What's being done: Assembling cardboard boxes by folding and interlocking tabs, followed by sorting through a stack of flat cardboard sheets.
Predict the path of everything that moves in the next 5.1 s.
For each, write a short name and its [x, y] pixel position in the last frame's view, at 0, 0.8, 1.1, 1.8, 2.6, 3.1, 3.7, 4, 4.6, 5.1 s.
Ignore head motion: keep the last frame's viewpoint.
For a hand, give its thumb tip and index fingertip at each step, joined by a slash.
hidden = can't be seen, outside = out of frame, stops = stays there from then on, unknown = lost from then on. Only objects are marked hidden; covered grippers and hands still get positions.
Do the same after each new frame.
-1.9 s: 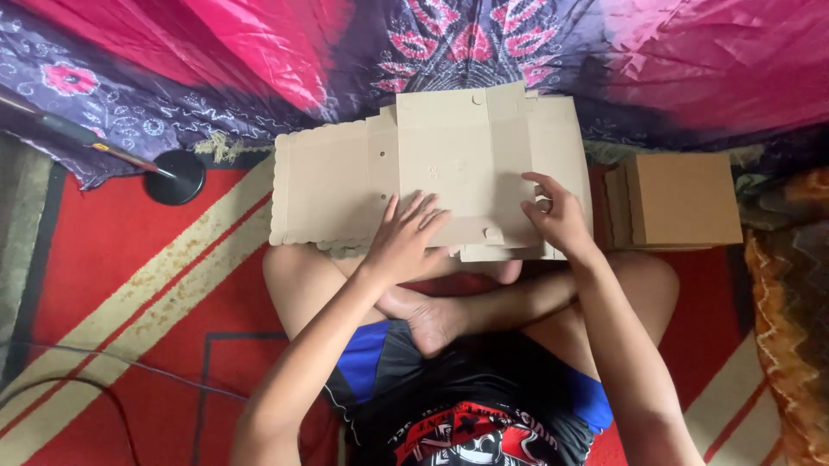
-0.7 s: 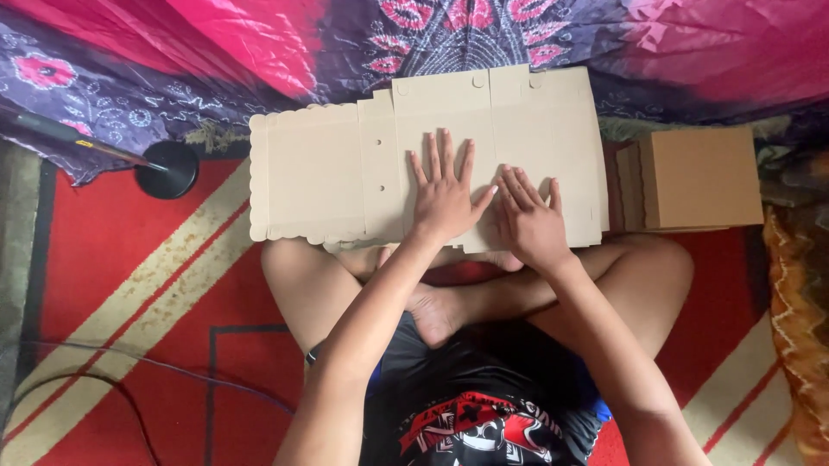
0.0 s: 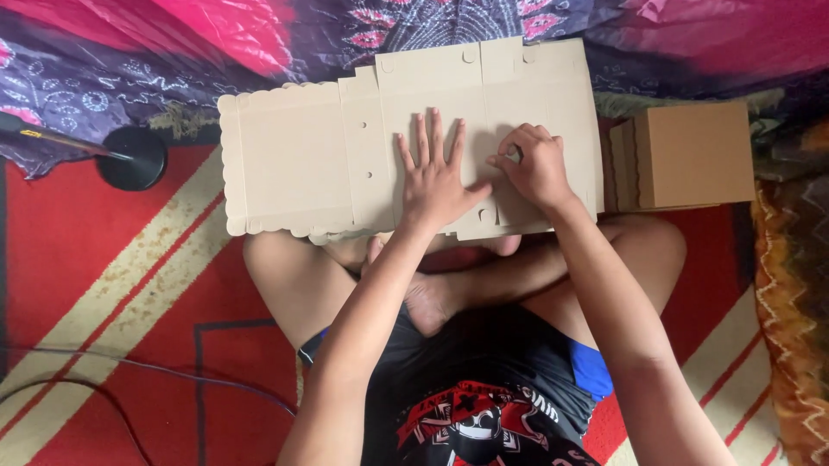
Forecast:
left hand: [490, 188]/[460, 122] [494, 188]/[459, 122] [491, 191]/[459, 123] [493, 184]/[459, 119] [468, 165]/[459, 126] [469, 166]/[460, 127] [471, 169]/[460, 127] [470, 169]/[460, 127] [482, 175]/[460, 128] [490, 193]/[459, 131]
right hand: [492, 162]/[503, 155] [489, 123]/[500, 125] [484, 105]/[499, 108] [479, 81]/[501, 97] [489, 151]/[505, 151] [492, 175]/[510, 171] [497, 188]/[512, 181] [508, 188]/[524, 180] [528, 185]/[544, 181] [535, 197]/[499, 187]

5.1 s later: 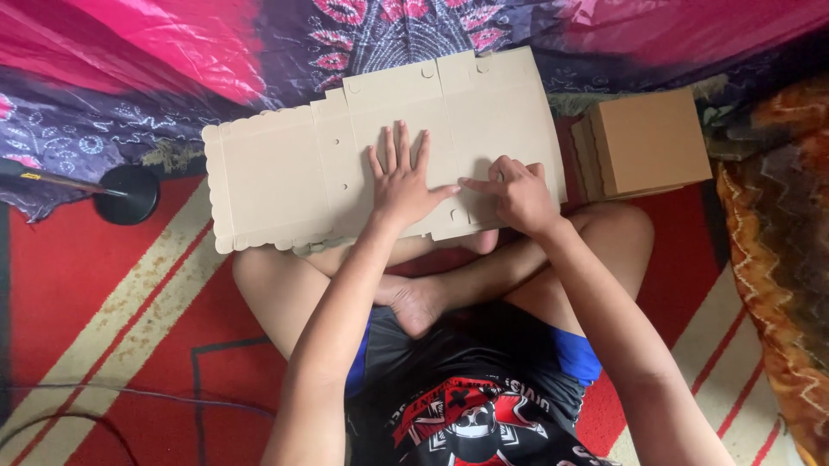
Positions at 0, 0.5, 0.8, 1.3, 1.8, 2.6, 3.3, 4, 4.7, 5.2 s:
left hand: [457, 189]/[424, 135] [418, 197]/[408, 150] [399, 202]/[388, 148] [363, 206]/[352, 172] [364, 233]/[359, 209] [377, 181]/[356, 163] [374, 138]/[354, 122] [376, 136]/[359, 110] [399, 134]/[384, 106] [391, 131]/[368, 107]
right hand: [503, 190]/[467, 183] [505, 191]/[466, 184] [505, 189]/[467, 185] [487, 188]/[462, 186] [389, 224]/[370, 211] [387, 234]/[388, 216] [386, 228]/[379, 205] [404, 170]/[396, 154] [440, 118]/[434, 101] [474, 109]/[475, 90]

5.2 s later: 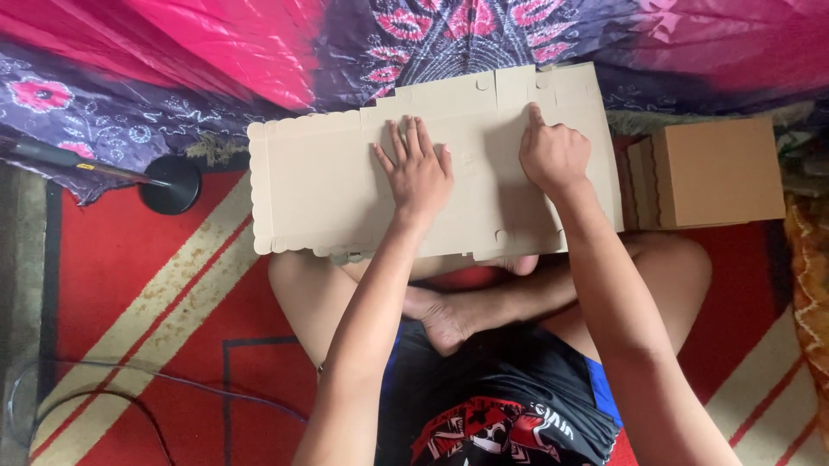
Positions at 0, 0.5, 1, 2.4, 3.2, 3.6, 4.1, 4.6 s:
flat scalloped cardboard box blank: [417, 175] [415, 177] [416, 183] [502, 176] [504, 174] [501, 172] [496, 172] [493, 173]
left hand: [443, 149]/[420, 122] [444, 161]/[409, 131] [435, 225]/[408, 189] [504, 273]/[472, 219] [493, 273]/[467, 226] [463, 269]/[434, 229] [421, 264]/[387, 231] [417, 271]/[373, 236]
right hand: [531, 130]/[533, 109] [525, 188]/[536, 170] [520, 213]/[548, 176] [628, 198]/[652, 166] [516, 231]/[516, 224] [527, 231]/[528, 225] [523, 231]/[526, 224] [481, 249]/[479, 232]

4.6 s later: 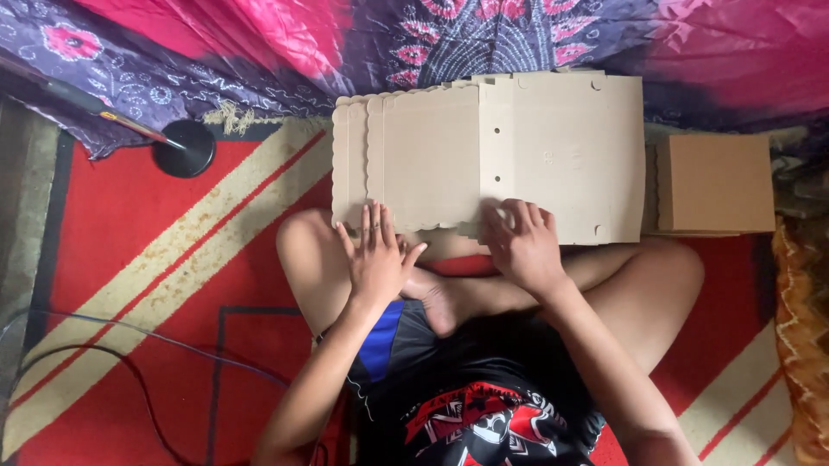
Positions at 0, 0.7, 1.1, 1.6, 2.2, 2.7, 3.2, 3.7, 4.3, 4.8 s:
left hand: [425, 246]/[386, 208] [477, 246]/[472, 208] [504, 247]/[476, 210] [504, 243]/[476, 202] [506, 240]/[477, 200] [505, 241]/[478, 201] [506, 244]/[479, 203] [503, 251]/[483, 212] [439, 227]/[408, 198] [394, 204]/[365, 177]
right hand: [489, 230]/[489, 213] [473, 207]/[480, 206] [474, 180]/[475, 160] [478, 136]/[477, 121] [510, 122]/[507, 108] [509, 162]/[511, 143] [508, 203]/[508, 180] [514, 236]/[510, 212] [518, 239]/[512, 221] [517, 243]/[513, 221]

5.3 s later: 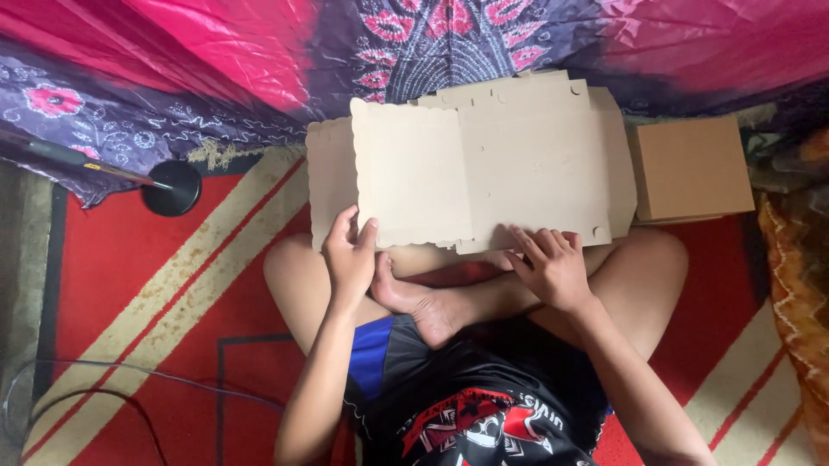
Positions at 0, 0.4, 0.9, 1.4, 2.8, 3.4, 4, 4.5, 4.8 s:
flat scalloped cardboard box blank: [483, 168] [431, 187] [377, 259] [443, 256] [474, 256] [479, 257] stops
left hand: [375, 222]/[360, 205] [319, 232]/[302, 223] [182, 306]/[118, 283] [278, 87]/[260, 75] [451, 183]/[434, 156] [433, 184]/[421, 160] [469, 188]/[467, 155] stops
right hand: [508, 253]/[513, 229] [509, 257]/[516, 222] [506, 248]/[550, 252] [544, 255]/[538, 237] [474, 173]/[474, 158] [508, 155]/[511, 140] [477, 177]/[482, 154] [501, 171]/[504, 152] [514, 192]/[519, 172]

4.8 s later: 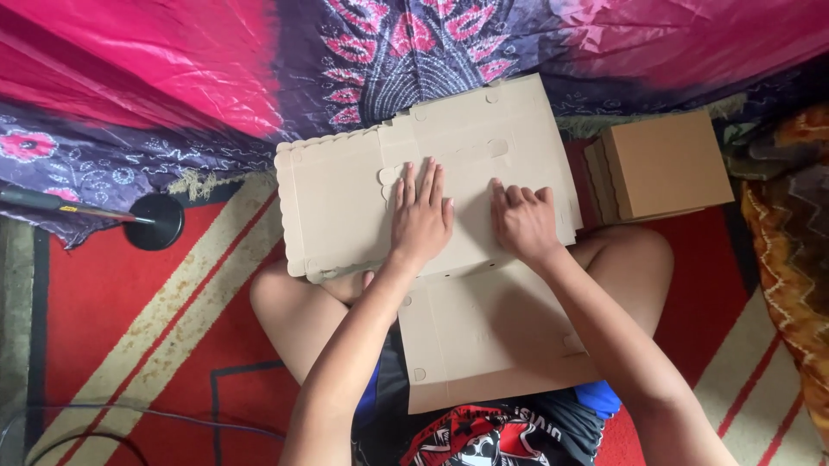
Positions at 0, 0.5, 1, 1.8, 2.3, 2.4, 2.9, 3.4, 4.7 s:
right hand: [494, 203]/[497, 183] [507, 231]/[508, 218] [513, 252]/[512, 238] [484, 171]/[491, 167] [482, 158]/[484, 143] [484, 165]/[486, 149] [500, 221]/[501, 202] [508, 250]/[511, 237] [482, 182]/[488, 160]

